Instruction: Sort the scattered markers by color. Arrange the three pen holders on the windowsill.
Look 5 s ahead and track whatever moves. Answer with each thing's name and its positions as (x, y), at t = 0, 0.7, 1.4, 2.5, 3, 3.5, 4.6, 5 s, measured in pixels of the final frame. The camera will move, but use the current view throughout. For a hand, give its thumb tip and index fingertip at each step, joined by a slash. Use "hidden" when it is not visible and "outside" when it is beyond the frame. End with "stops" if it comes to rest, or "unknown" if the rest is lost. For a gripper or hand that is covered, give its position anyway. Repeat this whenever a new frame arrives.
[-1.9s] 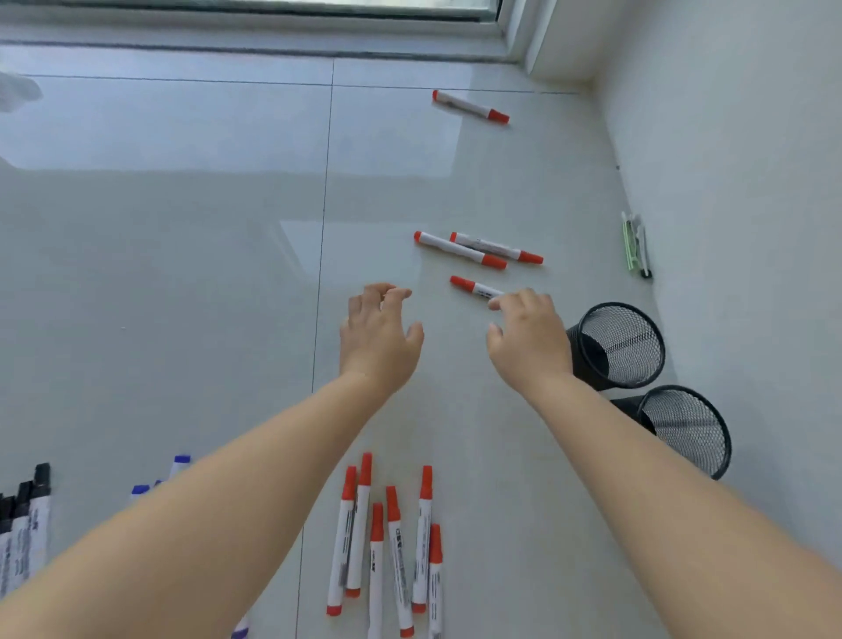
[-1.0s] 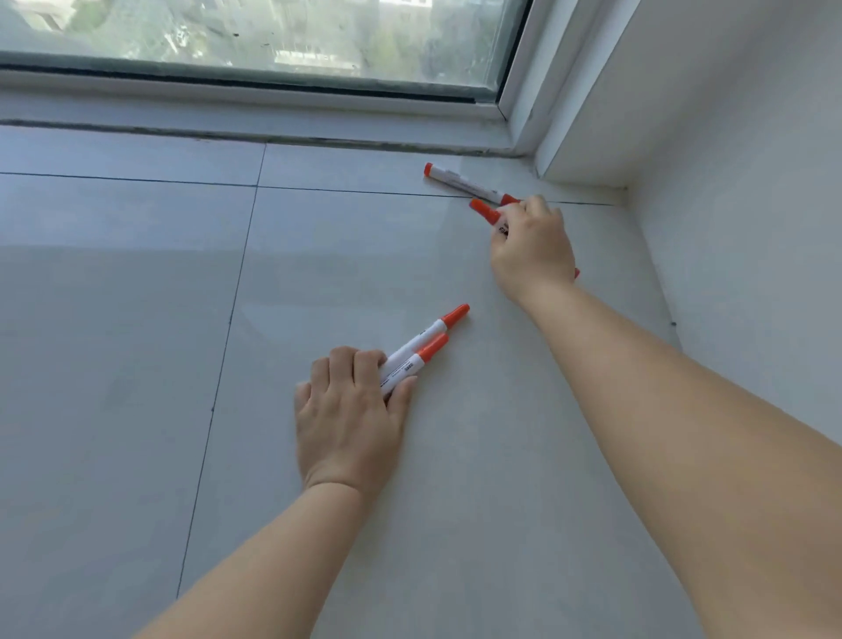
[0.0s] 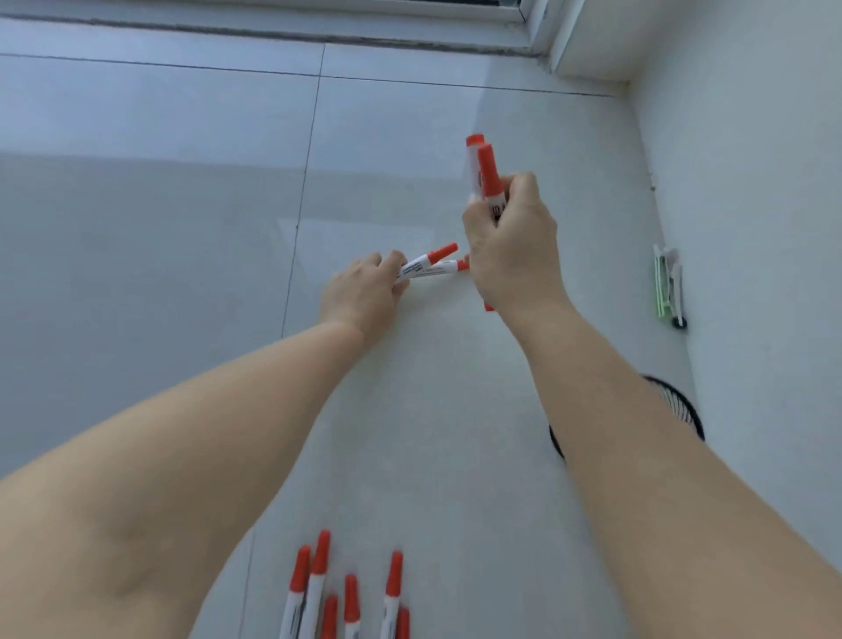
black mesh pen holder: (664, 406) (664, 406) (664, 406) (664, 406) (664, 406) (664, 406) (619, 414) (391, 445)
black mesh pen holder: (698, 529) (698, 529) (698, 529) (698, 529) (698, 529) (698, 529) (691, 523) (526, 483)
bunch of red-capped markers: (416, 269) (210, 581) (290, 615) outside outside outside stops
bunch of red-capped markers: (488, 204) (438, 628) outside outside outside outside stops
left hand: (401, 273)/(395, 264) (224, 540)/(200, 579) (301, 586)/(293, 545) outside/(255, 578) outside/(241, 591) (407, 539)/(401, 466) (606, 465)/(577, 377) (416, 496)/(361, 412)
right hand: (477, 191)/(482, 188) (424, 616)/(431, 606) outside/(445, 613) (362, 620)/(427, 578) (366, 625)/(426, 581) (566, 599)/(651, 615) (608, 498)/(692, 530) (444, 484)/(532, 466)

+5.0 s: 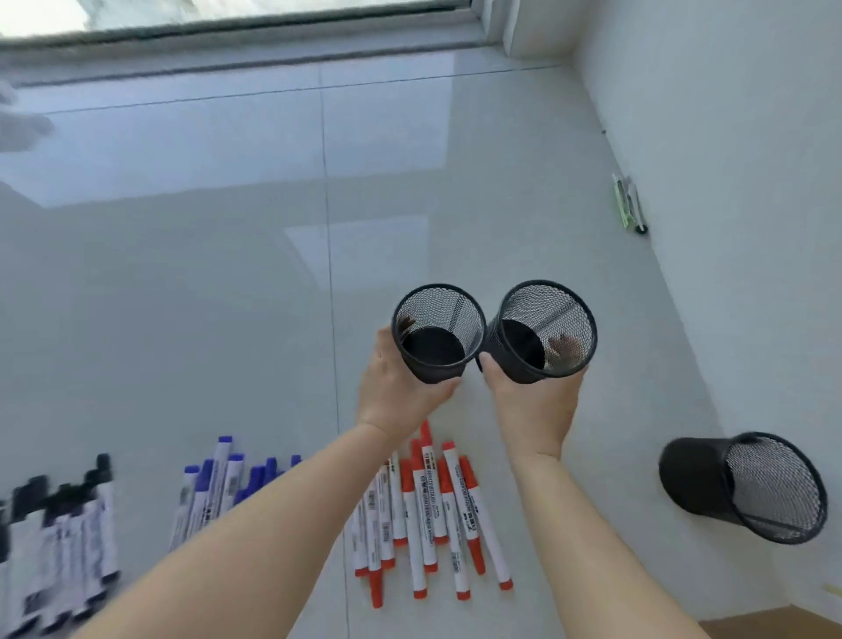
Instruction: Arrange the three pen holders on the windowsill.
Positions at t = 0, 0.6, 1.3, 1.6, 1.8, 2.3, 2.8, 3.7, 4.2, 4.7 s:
black mesh pen holder: (437, 332) (128, 365) (126, 372) stops
black mesh pen holder: (539, 332) (249, 355) (235, 360) stops
black mesh pen holder: (743, 485) (743, 485) (743, 485) (743, 485) (743, 485) (722, 467) (535, 395) (350, 356) (344, 356) (349, 367)
left hand: (460, 373)/(408, 323) (182, 392)/(120, 367) (158, 441)/(96, 425) (286, 451)/(275, 421) (399, 439)/(383, 394) (461, 445)/(427, 393) (378, 458)/(335, 401) (241, 474)/(200, 427) (238, 473)/(200, 427) (189, 552)/(166, 515)
right hand: (480, 351)/(543, 335) (219, 391)/(275, 351) (288, 414)/(329, 359) (502, 455)/(544, 423) (643, 495)/(720, 460) (696, 490)/(780, 433) (511, 433)/(556, 355) (322, 377)/(352, 304) (322, 372)/(351, 306) (303, 546)/(299, 514)

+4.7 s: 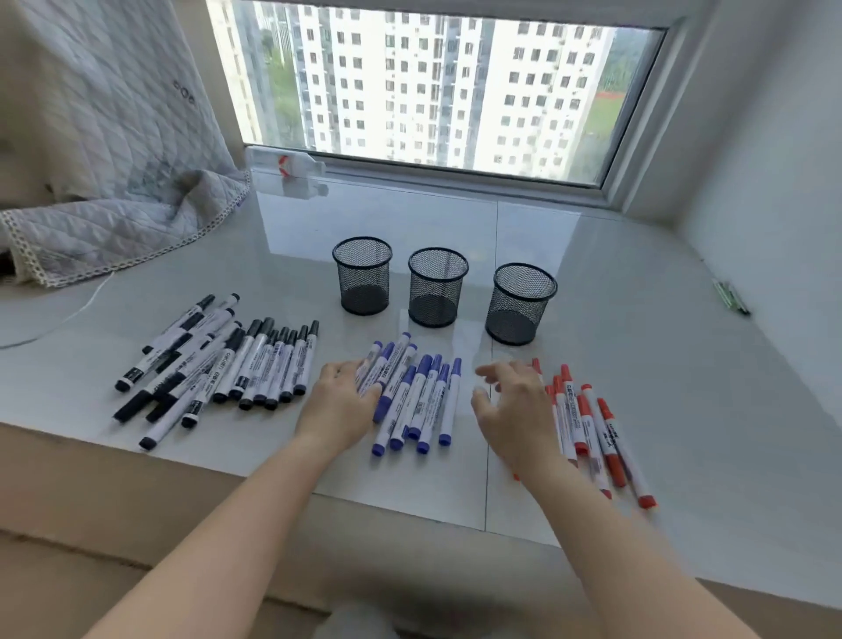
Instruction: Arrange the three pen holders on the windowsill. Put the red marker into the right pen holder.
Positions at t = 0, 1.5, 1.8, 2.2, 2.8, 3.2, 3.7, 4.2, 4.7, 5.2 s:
black mesh pen holder: (520, 304) (520, 304) (520, 304) (520, 304) (520, 304) (524, 301) (526, 323) (531, 328) stops
bunch of red-capped markers: hidden (504, 396) (500, 392) (486, 376) (489, 368) (492, 366) (491, 366) (501, 245) (510, 286) (525, 302)
bunch of red-capped markers: (616, 445) (601, 413) (604, 407) (618, 404) (616, 244) (569, 256) (572, 282) (566, 311) (565, 309) (560, 305)
left hand: (376, 378)/(361, 356) (513, 396)/(495, 364) (502, 395)/(487, 380) (501, 383)/(494, 392) (507, 371)/(499, 385) (503, 365)/(500, 385) (499, 362)/(496, 381) (523, 240)/(529, 253) (531, 278)/(536, 287) (515, 307)/(493, 299)
right hand: (477, 386)/(475, 367) (589, 410)/(618, 413) (611, 414)/(621, 418) (611, 415)/(617, 427) (591, 234)/(600, 240) (551, 241)/(545, 255) (542, 279)/(547, 286) (558, 295)/(556, 291) (562, 293)/(557, 289) (608, 296)/(612, 293)

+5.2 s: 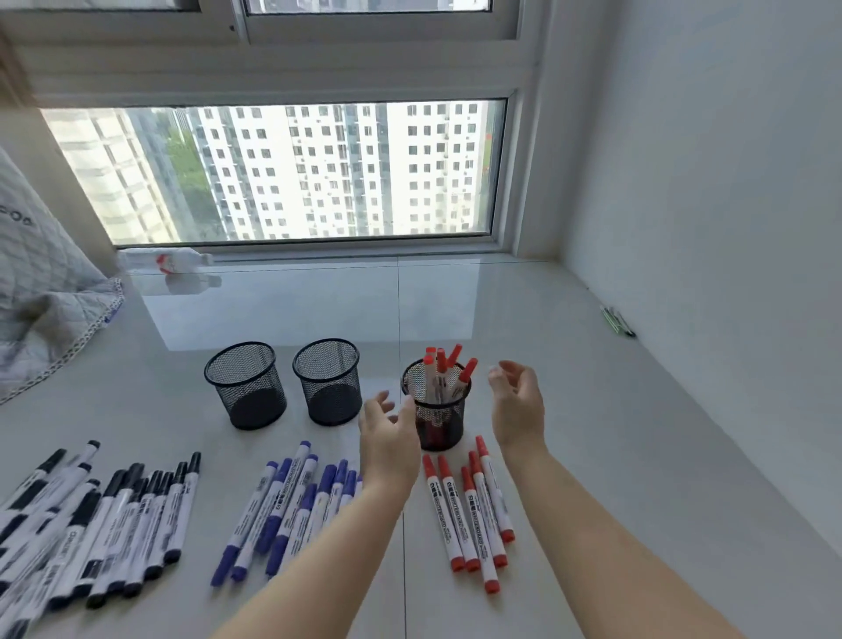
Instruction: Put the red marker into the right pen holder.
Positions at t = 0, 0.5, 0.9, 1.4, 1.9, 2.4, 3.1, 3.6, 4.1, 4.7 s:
bunch of red-capped markers: (491, 499) (491, 503) (500, 480) (519, 471) (469, 335) (447, 354) (453, 378) (451, 379) hidden hidden
bunch of red-capped markers: (462, 519) (463, 514) (436, 499) (413, 495) (401, 492) (406, 487) (394, 484) (363, 341) (405, 364) (428, 386)
left hand: (408, 395)/(388, 387) (472, 479)/(422, 455) (441, 488)/(417, 472) (415, 474)/(403, 489) (415, 473)/(408, 483) (416, 469)/(407, 478) (408, 461)/(402, 471) (370, 316)/(369, 322) (403, 339)/(401, 341) (443, 367)/(438, 368)
right hand: (494, 366)/(498, 361) (476, 469)/(491, 455) (501, 472)/(507, 464) (502, 460)/(503, 455) (461, 309)/(467, 318) (436, 330)/(435, 345) (427, 377)/(435, 378) (461, 364)/(446, 358) (466, 368)/(453, 356) (464, 387)/(466, 361)

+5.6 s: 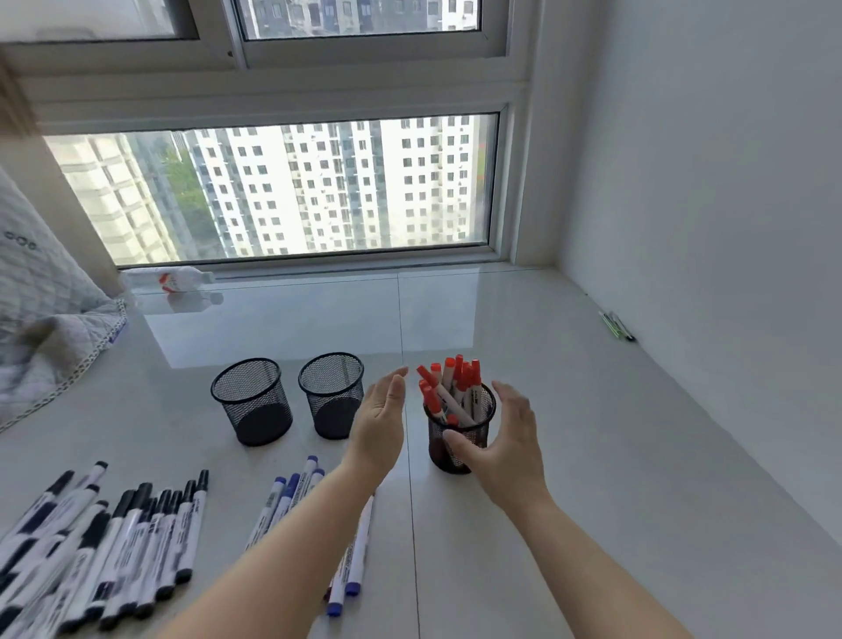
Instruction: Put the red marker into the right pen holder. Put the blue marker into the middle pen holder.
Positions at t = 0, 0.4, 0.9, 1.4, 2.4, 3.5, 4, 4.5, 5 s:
black mesh pen holder: (333, 394) (333, 394) (333, 394) (333, 394) (333, 394) (325, 398) (333, 439) (339, 449) (340, 448)
bunch of blue-capped markers: (283, 498) (283, 498) (262, 508) (254, 511) (212, 507) (215, 482) (209, 490) (208, 488) (177, 440)
bunch of blue-capped markers: (353, 560) (353, 560) (339, 538) (349, 541) (372, 528) (310, 358) (318, 396) (322, 420) (327, 421)
left hand: (399, 375)/(410, 365) (300, 478)/(305, 469) (306, 489)/(269, 474) (282, 500)/(255, 494) (266, 497)/(250, 519) (268, 477)/(260, 486) (262, 477)/(257, 487) (260, 478)/(256, 481) (245, 412)/(239, 434)
right hand: (448, 431)/(490, 382) (378, 461)/(377, 436) (341, 487)/(370, 470) (342, 494)/(380, 484) (366, 502)/(379, 506) (323, 340)/(337, 349) (332, 377)/(348, 388) (342, 396)/(344, 370) (350, 404)/(358, 373)

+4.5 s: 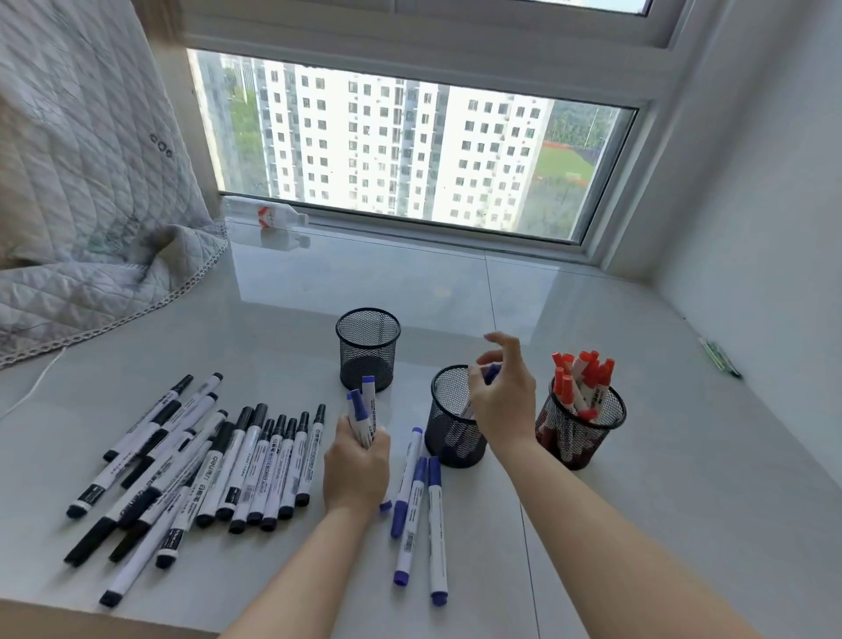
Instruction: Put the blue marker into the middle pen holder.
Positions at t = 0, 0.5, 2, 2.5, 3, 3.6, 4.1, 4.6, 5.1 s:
black mesh pen holder: (458, 416) (457, 415) (457, 427) (460, 428) (460, 429) (468, 448) (469, 451) (469, 451) (477, 439)
bunch of blue-capped markers: (363, 424) (374, 372) (457, 386) (471, 392) stops
bunch of blue-capped markers: (484, 385) (491, 387) (513, 402) (513, 402) (513, 402) (513, 402) hidden hidden hidden
bunch of blue-capped markers: (418, 516) (418, 516) (413, 521) (507, 534) (539, 478) (557, 334) (503, 382) (492, 400) (502, 391)
left hand: (376, 425)/(373, 428) (388, 359)/(383, 379) (455, 389)/(458, 381) (472, 394)/(458, 376) (488, 422)/(459, 378) (499, 445)/(467, 394) (501, 448)/(468, 396) (500, 447)/(470, 396) (506, 436)/(479, 396)
right hand: (474, 366)/(481, 341) (482, 375)/(493, 347) (406, 469)/(448, 463) (490, 506)/(490, 498) (530, 488)/(533, 489) (533, 309)/(534, 318) (478, 377)/(482, 377) (489, 376)/(500, 351) (524, 377)/(522, 346)

